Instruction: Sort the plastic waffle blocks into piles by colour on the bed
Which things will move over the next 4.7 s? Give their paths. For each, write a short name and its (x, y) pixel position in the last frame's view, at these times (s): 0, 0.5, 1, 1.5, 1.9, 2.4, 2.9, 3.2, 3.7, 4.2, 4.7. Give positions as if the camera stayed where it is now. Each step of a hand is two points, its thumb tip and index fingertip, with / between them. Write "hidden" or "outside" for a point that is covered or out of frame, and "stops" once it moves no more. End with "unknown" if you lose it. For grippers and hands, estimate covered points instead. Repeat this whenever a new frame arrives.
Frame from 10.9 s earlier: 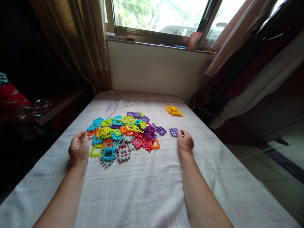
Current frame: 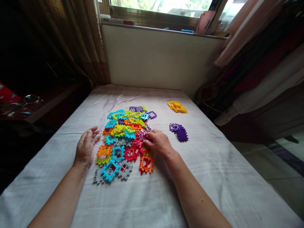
small purple waffle block: (144, 136) (170, 127) (171, 129) (173, 130) (173, 130) hidden hidden hidden hidden hidden hidden
purple triangular waffle block: hidden hidden hidden (147, 128) (148, 127) (157, 128) (168, 129) (168, 129) (168, 130) (168, 130) hidden
purple square waffle block: (152, 115) (152, 115) (152, 115) (152, 115) (152, 115) (152, 115) (152, 115) (148, 112) (174, 116) (183, 124) (180, 127)
right hand: (145, 141)/(145, 138) (173, 128)/(171, 127) (172, 127)/(171, 125) (151, 134)/(148, 134) (152, 136)/(147, 135) (164, 133)/(160, 132) (171, 124)/(169, 123) (151, 119)/(153, 116) (176, 119)/(176, 120) (180, 122)/(180, 120) (142, 120)/(141, 116)

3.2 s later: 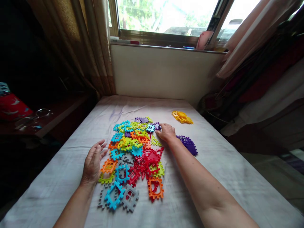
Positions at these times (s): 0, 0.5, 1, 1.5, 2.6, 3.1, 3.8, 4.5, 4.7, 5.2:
purple square waffle block: (157, 127) (183, 129) (191, 137) (188, 140) (188, 140) hidden hidden hidden hidden hidden
turquoise gear block: (151, 128) (151, 128) (151, 128) (150, 129) (153, 140) stops
purple gear block: hidden hidden hidden hidden (152, 131) (165, 127) (183, 139) hidden hidden hidden
small purple waffle block: hidden hidden hidden hidden (154, 126) (154, 126) (154, 126) (154, 128) (161, 127) (174, 143)
right hand: (158, 130)/(159, 126) (184, 131)/(184, 131) (188, 134)/(188, 132) (149, 131)/(148, 127) (154, 132)/(155, 132) (169, 127)/(168, 123) (189, 140)/(181, 136) (156, 129)/(157, 128) (165, 130)/(167, 131) (192, 141)/(193, 144)

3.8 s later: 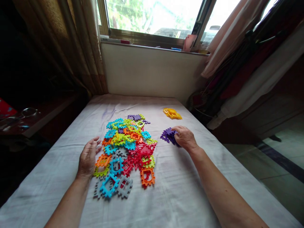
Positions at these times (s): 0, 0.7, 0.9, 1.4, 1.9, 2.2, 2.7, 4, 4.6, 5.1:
small purple waffle block: (147, 122) (146, 124) (152, 123) (164, 137) hidden hidden hidden hidden hidden hidden
purple square waffle block: (137, 117) (137, 117) (137, 117) (137, 117) (137, 117) (136, 118) (149, 118) (170, 132) (170, 132) hidden
purple window waffle block: (131, 117) (131, 117) (131, 117) (131, 117) (131, 117) (131, 117) (131, 117) (131, 118) (135, 117) (162, 129)
right hand: (177, 133)/(170, 131) (148, 125)/(149, 125) (156, 126)/(158, 126) (180, 134)/(181, 136) (148, 126)/(147, 122) (137, 122)/(135, 116) (147, 121)/(148, 118) (134, 120)/(132, 116) (134, 120)/(137, 117) (164, 132)/(167, 129)

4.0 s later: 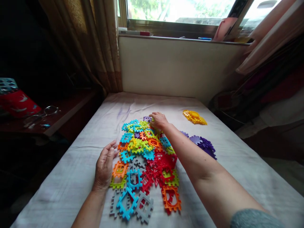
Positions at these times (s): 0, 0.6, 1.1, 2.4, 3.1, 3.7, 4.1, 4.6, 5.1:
purple window waffle block: (148, 119) (152, 118) (186, 136) (184, 138) hidden hidden hidden hidden hidden
solid purple waffle block: (137, 135) (137, 135) (137, 135) (139, 135) (196, 145) hidden hidden hidden hidden
pile of purple waffle blocks: (203, 146) (203, 146) (203, 146) (203, 146) (203, 146) (207, 151) (208, 145) (223, 140) (222, 142)
right hand: (151, 122)/(149, 117) (151, 122)/(154, 118) (189, 139)/(191, 137) (140, 140)/(142, 135) (200, 145)/(197, 139) (182, 148)/(185, 136) (187, 141)/(187, 136) (198, 133)/(197, 130) (187, 134)/(184, 133)

